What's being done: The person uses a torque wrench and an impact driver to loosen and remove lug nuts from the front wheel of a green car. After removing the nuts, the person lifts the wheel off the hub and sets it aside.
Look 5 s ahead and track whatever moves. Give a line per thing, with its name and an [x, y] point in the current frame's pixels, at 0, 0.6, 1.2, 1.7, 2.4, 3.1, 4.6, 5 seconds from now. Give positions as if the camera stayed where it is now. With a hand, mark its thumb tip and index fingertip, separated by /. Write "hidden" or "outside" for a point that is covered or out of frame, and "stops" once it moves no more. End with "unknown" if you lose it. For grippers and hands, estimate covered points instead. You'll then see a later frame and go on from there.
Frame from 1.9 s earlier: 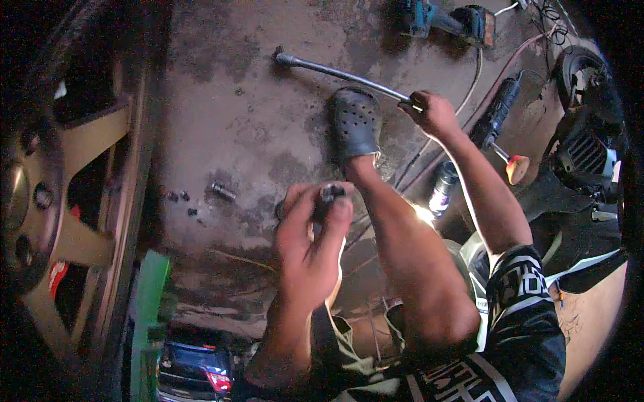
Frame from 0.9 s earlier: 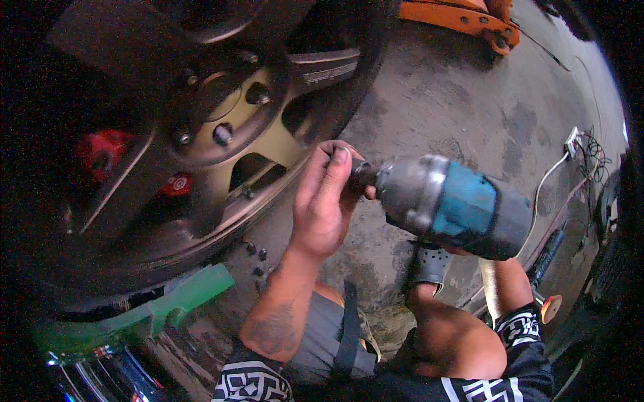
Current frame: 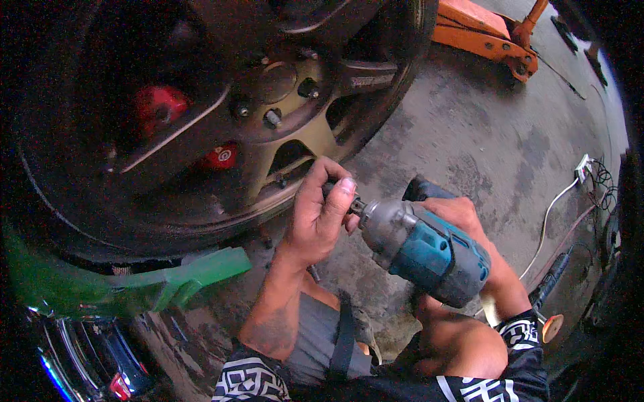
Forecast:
teal cordless impact driver: [425, 246] [418, 192] [406, 134] [406, 130] [407, 128] [410, 133] [433, 196] [407, 189]
dark impact socket: [342, 197] [347, 140] [340, 71] [342, 63] [343, 60] [347, 58] [349, 160] [293, 119]
dark lug nut: [312, 91] [312, 91] hidden hidden hidden hidden hidden [290, 279]
left hand: [348, 184]/[348, 187] [338, 171]/[319, 141] [371, 212]/[335, 168] [374, 238]/[323, 177] [376, 239]/[320, 175] [373, 236]/[318, 175] [320, 140]/[343, 145] [298, 274]/[289, 274]
right hand: [418, 243]/[409, 212] [381, 219]/[377, 201] [372, 152]/[375, 129] [369, 138]/[366, 129] [365, 132]/[363, 122] [365, 138]/[361, 130] [403, 225]/[397, 201] [383, 221]/[373, 182]

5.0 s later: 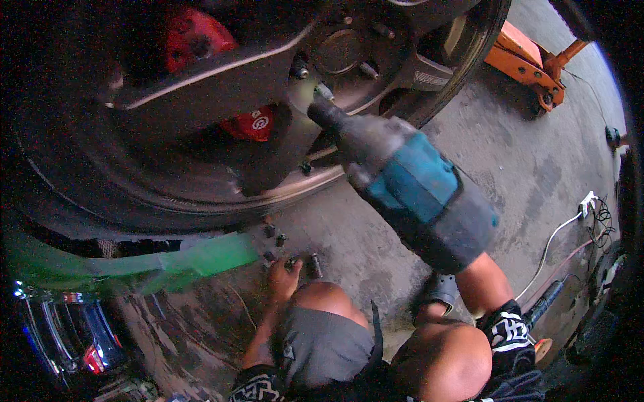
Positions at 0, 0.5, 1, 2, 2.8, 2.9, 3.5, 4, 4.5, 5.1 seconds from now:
long chrome torque wrench: [472, 258] [472, 258] [472, 258] [472, 258] [472, 258] [472, 258] [472, 258] [472, 258] [472, 258] [478, 238]
teal cordless impact driver: [418, 191] [401, 147] [396, 146] [393, 165] [393, 179] [403, 185] [416, 270] [386, 265] [322, 289] [270, 286]
dark impact socket: [324, 113] [315, 71] [316, 70] [321, 74] [320, 91] [330, 103] [364, 263] [345, 249] [300, 268] hidden
dark lug nut: [292, 263] [284, 282] [289, 271] hidden hidden hidden [273, 268] [273, 268] [273, 268] hidden
dark lug nut: [300, 70] hidden hidden hidden hidden hidden [313, 259] [302, 265] stops
left hand: [299, 260]/[290, 259] [286, 280]/[277, 279] [298, 270]/[291, 266] [309, 214]/[304, 183] [301, 177]/[323, 162] [302, 172]/[324, 155] [322, 256]/[322, 255] [355, 282]/[352, 268] [336, 319]/[338, 313] [276, 309]/[260, 306]
right hand: [391, 217]/[388, 181] [351, 183]/[353, 158] [334, 174]/[343, 153] [343, 189]/[344, 167] [346, 205]/[339, 168] [352, 200]/[352, 170] [423, 288]/[418, 269] [390, 270]/[372, 247] [363, 288]/[348, 273] [477, 232]/[478, 224]

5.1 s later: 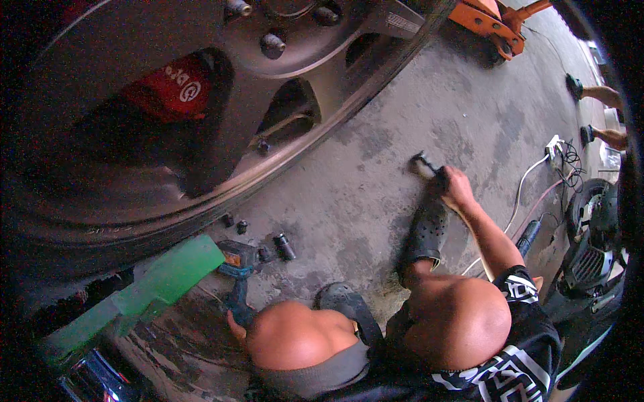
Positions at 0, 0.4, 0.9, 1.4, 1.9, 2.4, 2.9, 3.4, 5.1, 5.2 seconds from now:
long chrome torque wrench: [450, 191] [476, 188] [479, 238] stops
teal cordless impact driver: [238, 283] [248, 286] [252, 267] hidden hidden hidden hidden hidden hidden hidden
bronze alloy wheel with tire: [226, 80] [226, 80] [226, 80] [226, 80] [359, 29] [370, 64] hidden hidden [433, 157] [431, 159]
left hand: [251, 307]/[234, 307] [261, 309]/[247, 309] [261, 296]/[252, 295] [187, 146]/[214, 122] [52, 145]/[134, 67] [122, 115]/[165, 41] [154, 145]/[188, 72] [164, 182]/[200, 88] [432, 299]/[433, 238] [430, 297]/[434, 239]
right hand: [443, 184]/[444, 175] [474, 165]/[478, 164] [463, 134]/[472, 118] [513, 267]/[508, 250] [573, 198]/[554, 185] outside [429, 0]/outside outside [538, 131]/[505, 136] [538, 137]/[505, 142]

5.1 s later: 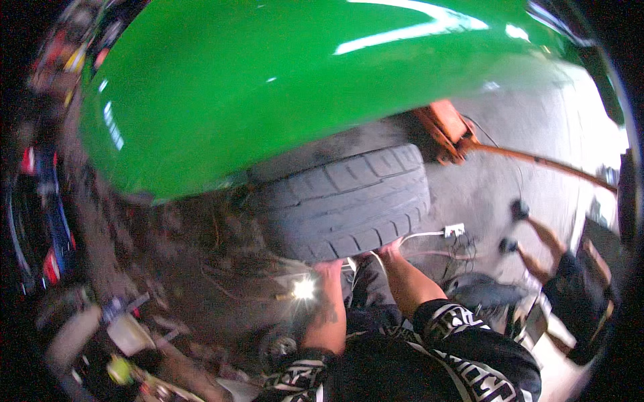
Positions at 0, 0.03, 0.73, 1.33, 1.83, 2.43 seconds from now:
bronze alloy wheel with tire: [344, 203] [343, 203] [364, 208] [400, 197] [417, 191] [442, 209]
left hand: [305, 246]/[316, 229] [305, 246]/[317, 230] [337, 223]/[323, 186] [438, 208]/[439, 165] [406, 177]/[408, 144] [482, 202]/[472, 173]
right hand: [402, 223]/[383, 215] [401, 226]/[382, 217] [329, 271]/[339, 264] [322, 231]/[342, 247] [372, 219]/[373, 237] [412, 225]/[407, 246]

